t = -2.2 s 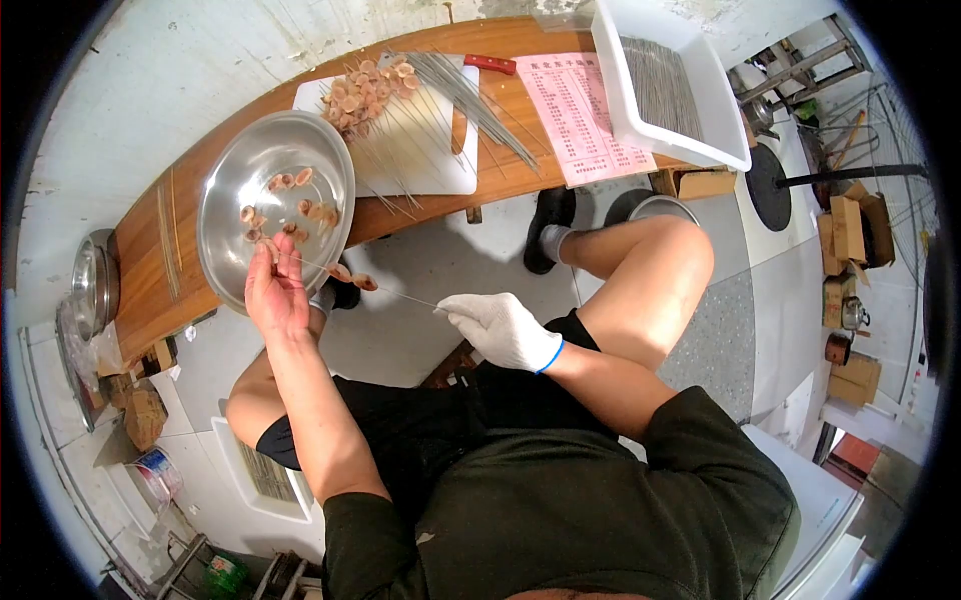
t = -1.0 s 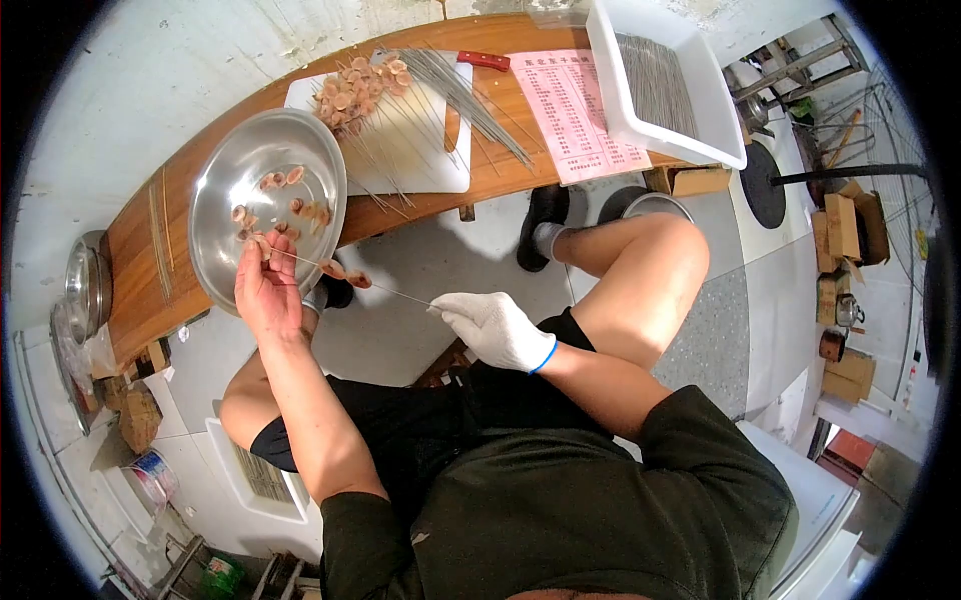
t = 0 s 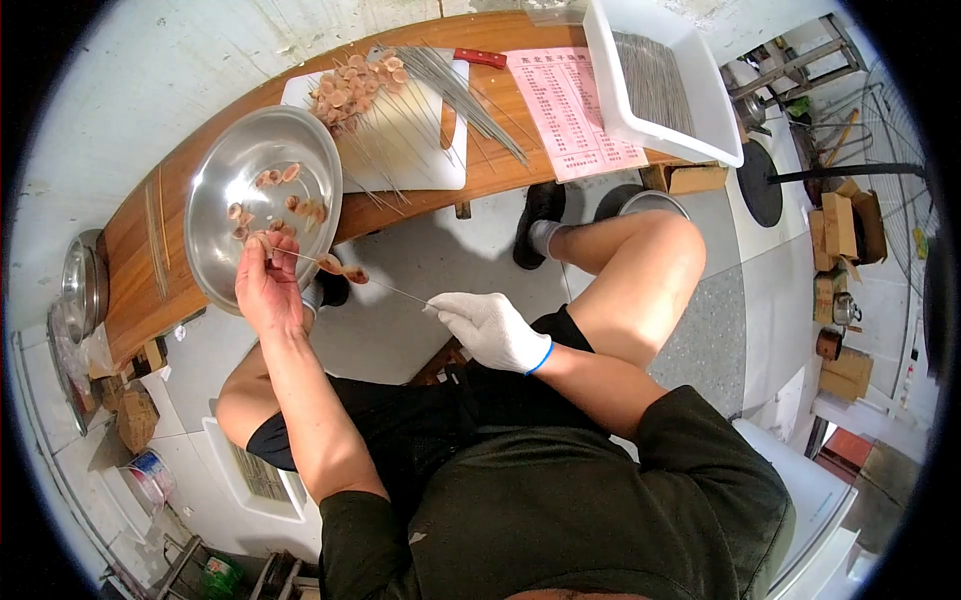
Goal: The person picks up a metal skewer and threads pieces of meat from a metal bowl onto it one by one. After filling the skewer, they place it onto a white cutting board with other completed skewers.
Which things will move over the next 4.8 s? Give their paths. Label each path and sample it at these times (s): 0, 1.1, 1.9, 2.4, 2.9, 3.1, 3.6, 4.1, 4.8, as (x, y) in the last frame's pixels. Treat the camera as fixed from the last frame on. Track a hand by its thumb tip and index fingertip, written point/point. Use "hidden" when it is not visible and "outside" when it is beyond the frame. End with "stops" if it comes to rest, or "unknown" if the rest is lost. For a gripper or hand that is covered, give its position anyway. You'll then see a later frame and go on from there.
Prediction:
small round meat slice: (261, 240) (271, 239) (270, 234) (277, 231) (284, 228) (287, 227) (294, 226) (302, 227) (310, 228)
left hand: (251, 239)/(266, 238) (261, 238)/(275, 235) (257, 234)/(271, 222) (265, 234)/(278, 225) (274, 231)/(287, 225) (279, 228)/(292, 219) (286, 227)/(299, 220) (289, 227)/(307, 219) (301, 227)/(321, 218)

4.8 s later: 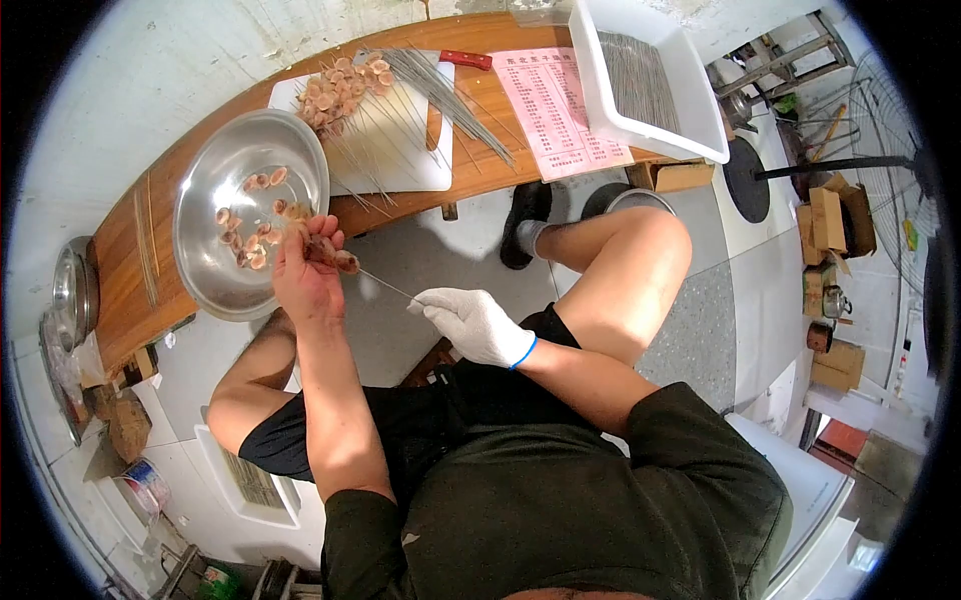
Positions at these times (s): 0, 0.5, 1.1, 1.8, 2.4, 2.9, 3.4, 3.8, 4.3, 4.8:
metal skewer with meat pieces: (350, 264) (376, 163) (365, 119) hidden hidden hidden hidden hidden hidden hidden
thin metal skewer: hidden hidden hidden hidden (442, 85) (363, 202) (345, 285) (352, 281) (369, 235) (364, 216)
small round meat slice: (297, 231) (337, 120) hidden hidden hidden hidden hidden hidden hidden hidden
left hand: (288, 230)/(308, 221) (256, 240)/(268, 225) (241, 260)/(253, 247) (238, 259)/(251, 246) (243, 254)/(257, 243) (293, 221)/(303, 211) (305, 258)/(318, 252) (321, 254)/(335, 251) (222, 223)/(229, 224) (229, 210)/(219, 213)
right hand: (433, 311)/(419, 308) (446, 236)/(432, 235) (373, 142)/(370, 137) (458, 118)/(474, 117) (469, 108)/(478, 113) (407, 232)/(412, 232) (425, 321)/(406, 316) (429, 322)/(411, 325) (438, 285)/(423, 287) (435, 270)/(421, 273)

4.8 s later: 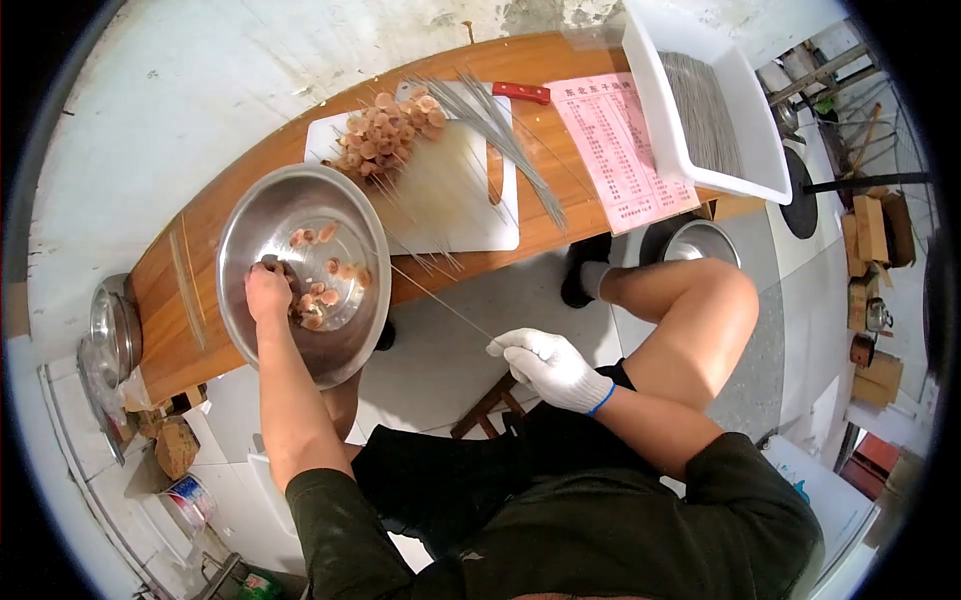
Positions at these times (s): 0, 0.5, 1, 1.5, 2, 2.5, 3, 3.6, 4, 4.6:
thin metal skewer: (432, 295) (430, 322) (437, 369) (423, 377) (415, 386) stops
round pink meat slice: (270, 262) (287, 270) (293, 297) (302, 333) stops
left hand: (276, 266)/(265, 268) (281, 269)/(288, 264) (294, 332)/(300, 313) (296, 352)/(300, 326) (289, 353)/(295, 332) (289, 350)/(288, 331) (288, 352)/(293, 333) stops
right hand: (512, 356)/(496, 356) (504, 364)/(491, 360) (514, 401)/(502, 386) (518, 409)/(505, 393) stops

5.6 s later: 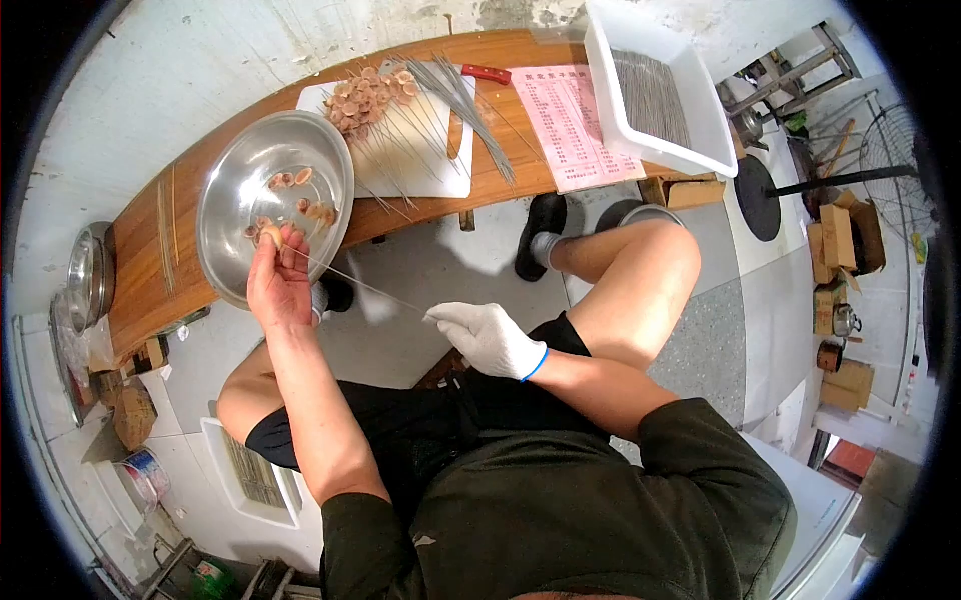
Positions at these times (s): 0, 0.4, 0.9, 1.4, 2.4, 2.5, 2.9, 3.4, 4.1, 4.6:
thin metal skewer: (359, 282) (352, 287) (361, 298) (368, 297) (371, 281) (370, 278) (373, 272) (385, 260) (402, 219) (395, 215)
round pink meat slice: (270, 237) (261, 237) (281, 247) (288, 246) (308, 242) (310, 240) (331, 236) (357, 232) (394, 210) (388, 208)
left hand: (260, 239)/(271, 228) (248, 246)/(261, 227) (270, 253)/(282, 241) (279, 251)/(290, 242) (300, 242)/(313, 235) (301, 242)/(314, 235) (318, 236)/(329, 233) (350, 231)/(362, 226) (236, 221)/(240, 223) (290, 175)/(284, 171)
right hand: (446, 327)/(435, 316) (442, 327)/(431, 321) (447, 346)/(437, 336) (449, 345)/(438, 335) (446, 328)/(435, 321) (443, 326)/(432, 319) (440, 317)/(427, 311) (439, 303)/(428, 298) (454, 273)/(441, 274) (447, 264)/(435, 265)

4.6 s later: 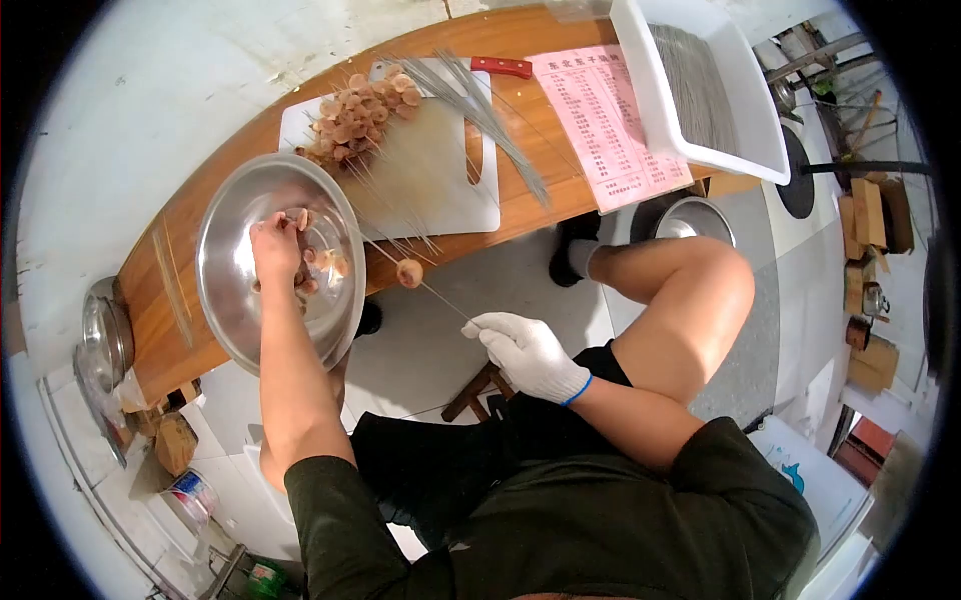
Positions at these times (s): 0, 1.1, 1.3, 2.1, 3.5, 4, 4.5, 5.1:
thin metal skewer: (419, 280) (399, 359) (401, 363) stops
round pink meat slice: (408, 273) (392, 357) (394, 359) (393, 364) stops
small brownish meat slice: (284, 220) (275, 318) (280, 328) stops
left hand: (288, 222)/(281, 217) (270, 325)/(273, 306) (271, 334)/(275, 313) stops
right hand: (486, 336)/(471, 334) (491, 391)/(477, 379) (493, 394)/(479, 382) (489, 395)/(478, 382) (489, 402)/(476, 389) stops

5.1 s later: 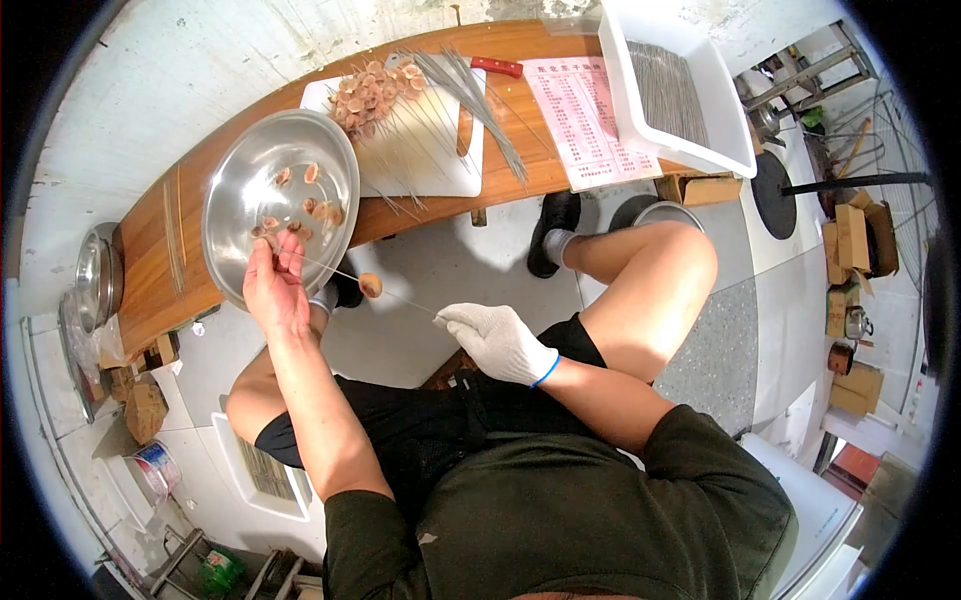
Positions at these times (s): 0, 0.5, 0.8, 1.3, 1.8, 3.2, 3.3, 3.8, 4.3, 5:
small brownish meat slice: (270, 242) (274, 241) (275, 242) (274, 243) (280, 242) (300, 243) (301, 243) (294, 247) (309, 243) (329, 243)
left hand: (258, 244)/(270, 235) (261, 245)/(273, 234) (263, 245)/(277, 236) (261, 244)/(277, 235) (270, 244)/(283, 237) (290, 245)/(305, 237) (291, 245)/(306, 236) (278, 256)/(292, 227) (296, 243)/(311, 233) (318, 240)/(337, 233)

